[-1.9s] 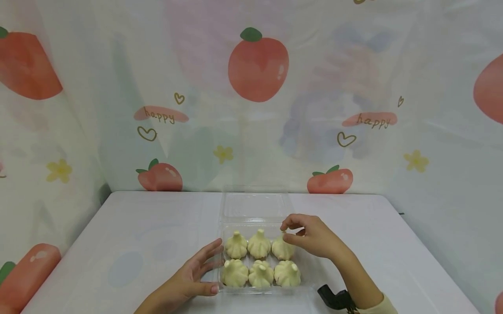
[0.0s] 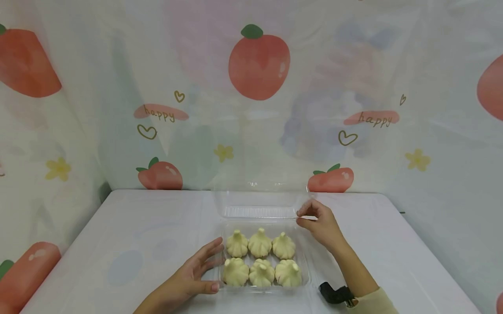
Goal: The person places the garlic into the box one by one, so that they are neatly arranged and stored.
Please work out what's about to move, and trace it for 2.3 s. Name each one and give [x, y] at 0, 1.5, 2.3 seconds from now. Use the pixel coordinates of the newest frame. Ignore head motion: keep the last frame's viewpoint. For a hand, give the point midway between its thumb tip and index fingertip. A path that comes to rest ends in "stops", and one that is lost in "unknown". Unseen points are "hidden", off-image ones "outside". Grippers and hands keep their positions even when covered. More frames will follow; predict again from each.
clear plastic clamshell box: [261, 244] [261, 255] [265, 254]
left hand: [231, 257] [230, 254] [233, 273]
right hand: [306, 216] [322, 237] [318, 288]

